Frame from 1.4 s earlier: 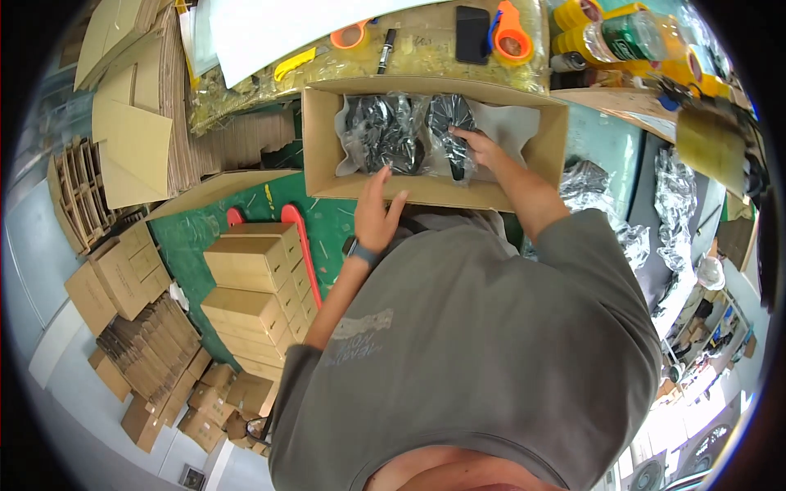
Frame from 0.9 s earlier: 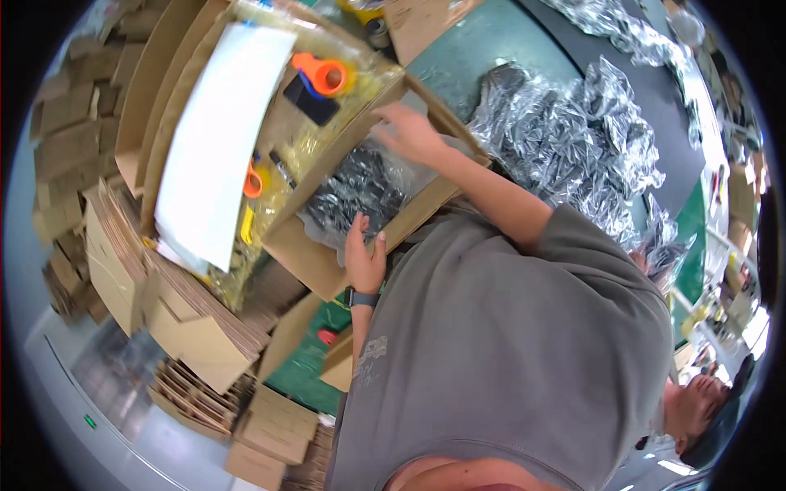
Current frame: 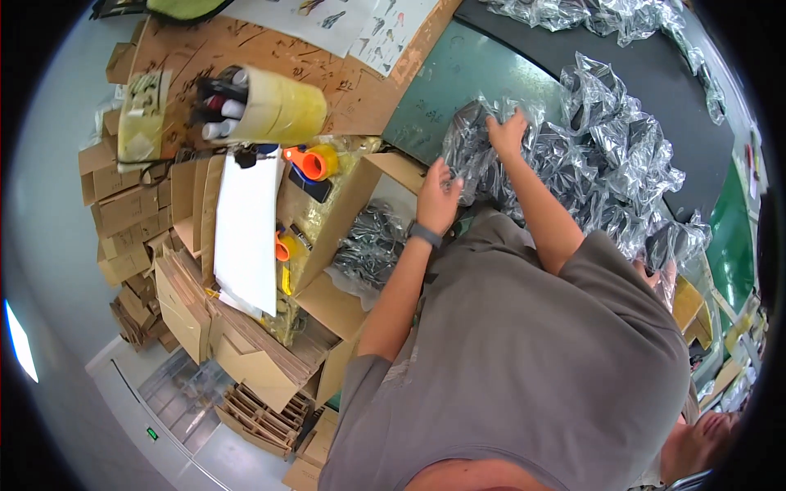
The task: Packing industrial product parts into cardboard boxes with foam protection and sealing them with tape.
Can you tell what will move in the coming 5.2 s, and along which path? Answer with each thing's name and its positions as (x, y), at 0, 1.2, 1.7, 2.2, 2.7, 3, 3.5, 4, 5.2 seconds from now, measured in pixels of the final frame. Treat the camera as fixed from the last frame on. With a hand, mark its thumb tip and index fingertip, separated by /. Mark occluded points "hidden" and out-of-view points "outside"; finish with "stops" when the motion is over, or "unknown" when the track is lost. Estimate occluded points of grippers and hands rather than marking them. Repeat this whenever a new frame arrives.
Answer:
black bicycle saddle in plastic bag: (469, 141) (443, 106) (358, 247) (408, 192) (402, 212) stops
black bicycle saddle in plastic bag: hidden (479, 59) (479, 59) (479, 59) (479, 59) (459, 67) (466, 78) (415, 182) (418, 178)
left hand: (460, 180)/(442, 158) (464, 128)/(444, 110) (400, 281)/(383, 265) (376, 342)/(362, 338) (372, 308)/(355, 297) (411, 299)/(389, 283) (417, 297)/(399, 286) (383, 303)/(368, 297) (382, 307)/(377, 300)
right hand: (488, 116)/(518, 105) (457, 120)/(463, 104) (369, 254)/(346, 226) (421, 202)/(419, 200) (407, 114)/(420, 104) (430, 73)/(460, 73) (449, 80)/(435, 90) (400, 234)/(382, 230) (425, 196)/(419, 162)

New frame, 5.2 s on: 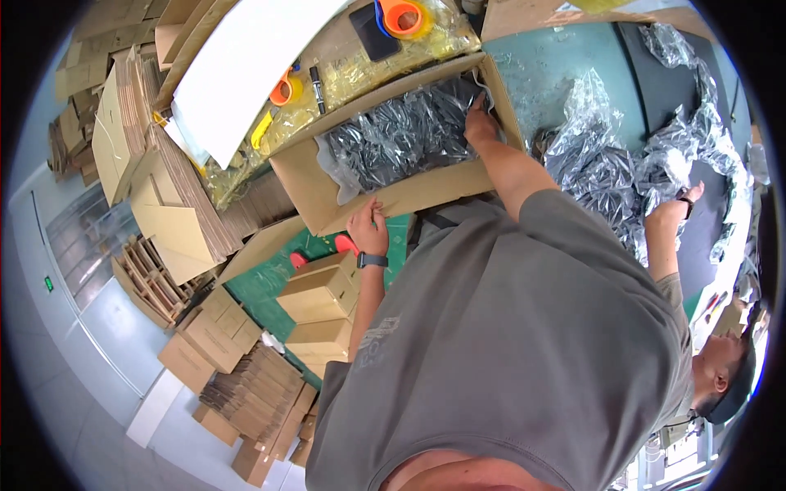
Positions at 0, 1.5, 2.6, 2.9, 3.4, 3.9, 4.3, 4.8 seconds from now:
black bicycle saddle in plastic bag: (464, 104) (437, 114) hidden hidden hidden hidden hidden hidden
white foam sheet: (246, 61) (255, 47) (377, 154) (392, 146) (403, 141) (412, 135) (399, 140) (399, 140)
black bicycle saddle in plastic bag: hidden hidden hidden hidden (551, 93) (551, 93) (539, 93) (584, 84)
left hand: (375, 209)/(374, 198) (298, 40)/(297, 37) (434, 161)/(439, 157) (392, 164)/(370, 142) (364, 166)/(333, 140) (376, 165)/(354, 139) (400, 199)/(374, 177) (339, 211)/(316, 202)
right hand: (470, 125)/(487, 93) (488, 165)/(500, 136) (418, 165)/(415, 124) (450, 127)/(444, 89) (484, 124)/(492, 90) (545, 79)/(558, 56) (549, 103)/(550, 69) (594, 76)/(586, 69)

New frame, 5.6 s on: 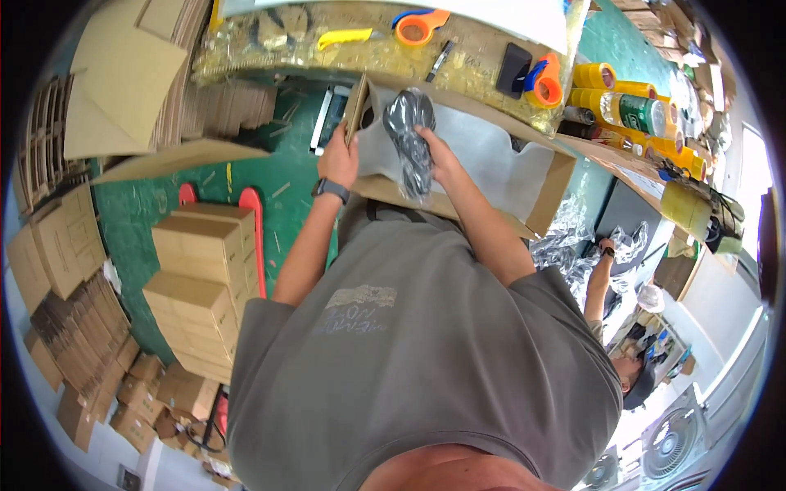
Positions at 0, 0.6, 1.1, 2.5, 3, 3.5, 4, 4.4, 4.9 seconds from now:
black bicycle saddle in plastic bag: (410, 135) (498, 58) (475, 43) (475, 49) stops
flat cardboard divider sheet: (120, 92) (120, 92) (120, 92) (106, 89) (125, 74) (632, 225) (519, 194) (554, 184) (514, 180)
left hand: (356, 136)/(344, 122) (350, 139)/(338, 125) (281, 84)/(277, 84) (166, 91)/(140, 89) (177, 113)/(171, 106) (465, 381)/(467, 324) (335, 82)/(332, 34) (425, 122)/(416, 81) (416, 146)/(410, 125)
right hand: (420, 128)/(409, 133) (507, 50)/(496, 54) (475, 36)/(479, 46) (459, 157)/(466, 143) (488, 190)/(491, 173) (593, 200)/(606, 180) (569, 221)/(569, 196) (594, 223)/(595, 215) (592, 207)/(596, 195)

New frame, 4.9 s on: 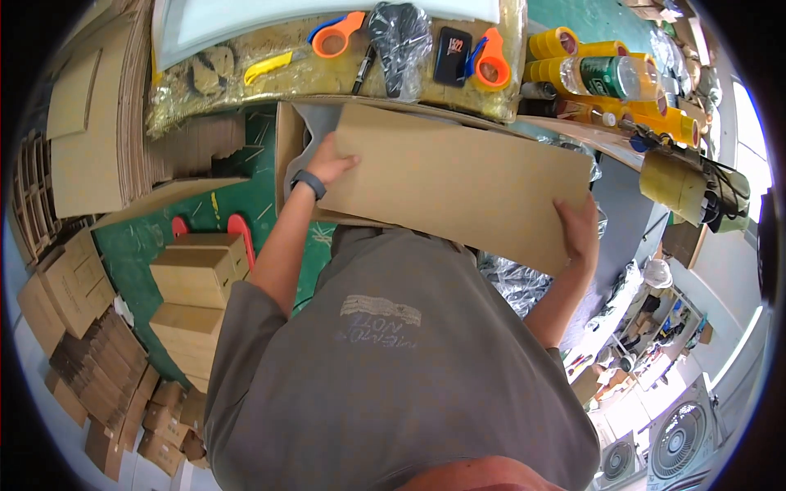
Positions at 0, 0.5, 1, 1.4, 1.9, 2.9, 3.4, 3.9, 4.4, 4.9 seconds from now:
flat cardboard divider sheet: (454, 182) (399, 158) (392, 160) (386, 149) (404, 159) (404, 159) (404, 159) hidden hidden hidden
white foam sheet: (258, 15) (258, 15) (258, 15) (258, 15) outside outside (432, 22) (453, 170) (439, 162) (452, 175)
left hand: (357, 159)/(350, 137) (322, 153)/(303, 135) (326, 174)/(321, 133) (333, 160)/(332, 121) (332, 4)/outside outside (385, 96)/(387, 87) (389, 183)/(397, 184) (353, 174)/(357, 165) (363, 152)/(340, 111)
right hand: (557, 197)/(563, 181) (476, 161)/(490, 163) (454, 183)/(480, 153) (455, 174)/(475, 148) (455, 214)/(473, 195) (435, 233)/(453, 216) (440, 219)/(454, 199) (459, 226)/(459, 217) (485, 260)/(484, 250) (475, 198)/(500, 165)

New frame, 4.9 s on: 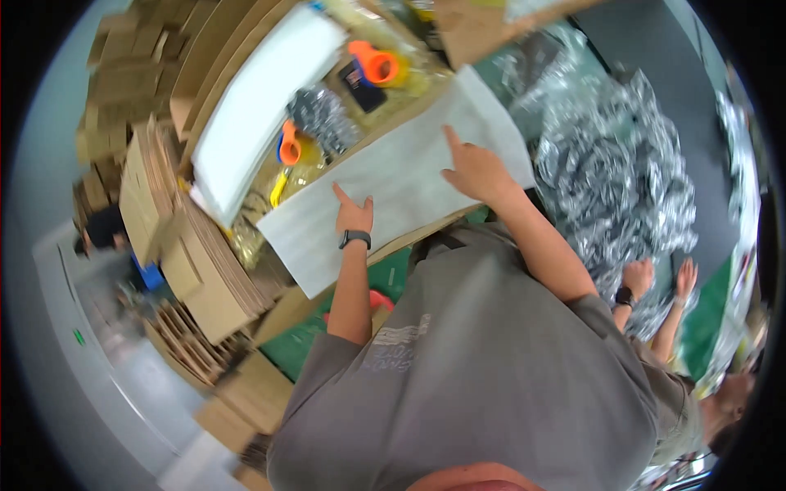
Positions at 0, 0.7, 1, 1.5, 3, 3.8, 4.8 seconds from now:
white foam sheet: (399, 178) (410, 179) (409, 181) (415, 174) (446, 146) stops
black bicycle saddle in plastic bag: (538, 64) (538, 64) (538, 64) (547, 58) (473, 168) (370, 202) (353, 211)
left hand: (370, 200)/(333, 186) (386, 213)/(353, 195) (381, 224)/(350, 209) (384, 214)/(361, 201) (416, 149)/(412, 147) (330, 245)/(331, 244) (535, 187)/(535, 163)
right hand: (448, 175)/(449, 129) (483, 151)/(482, 114) (481, 155)/(488, 117) (536, 59)/(549, 60) (480, 180)/(484, 162) (367, 212)/(377, 209) (548, 133)/(586, 139)

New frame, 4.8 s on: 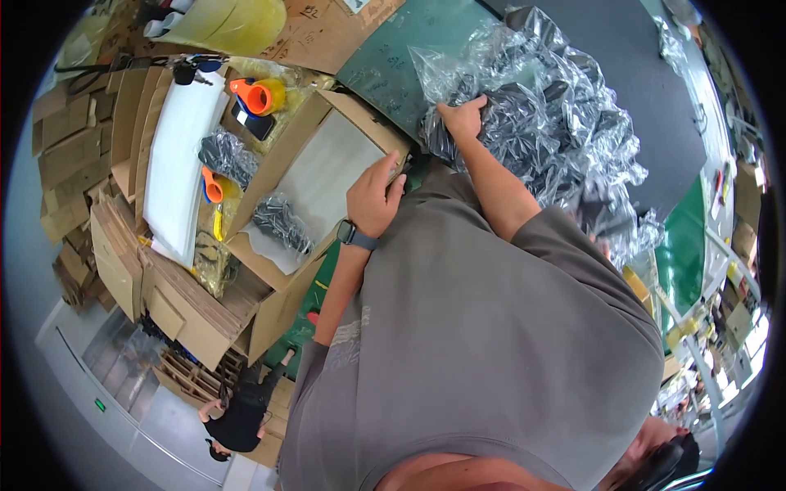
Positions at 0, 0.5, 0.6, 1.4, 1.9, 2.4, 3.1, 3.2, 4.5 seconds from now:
black bicycle saddle in plastic bag: (448, 123) (412, 133) (338, 179) (293, 210) stops
black bicycle saddle in plastic bag: hidden hidden hidden hidden (499, 115) (482, 102) (319, 173) (327, 168) (310, 184)
black bicycle saddle in plastic bag: hidden hidden hidden hidden hidden hidden (407, 72) (407, 72) (481, 30)
left hand: (402, 177)/(396, 154) (335, 226)/(325, 217) (308, 247)/(299, 241) (292, 261)/(284, 251) (386, 165)/(390, 146) (401, 169)/(403, 152) (318, 259)/(308, 250) (317, 261)/(307, 251) (364, 204)/(358, 188)
right hand: (440, 105)/(487, 99) (395, 110)/(397, 93) (316, 169)/(322, 153) (296, 188)/(295, 163) (487, 109)/(490, 133) (470, 98)/(473, 105) (309, 181)/(318, 180) (313, 178)/(321, 175) (501, 32)/(482, 31)

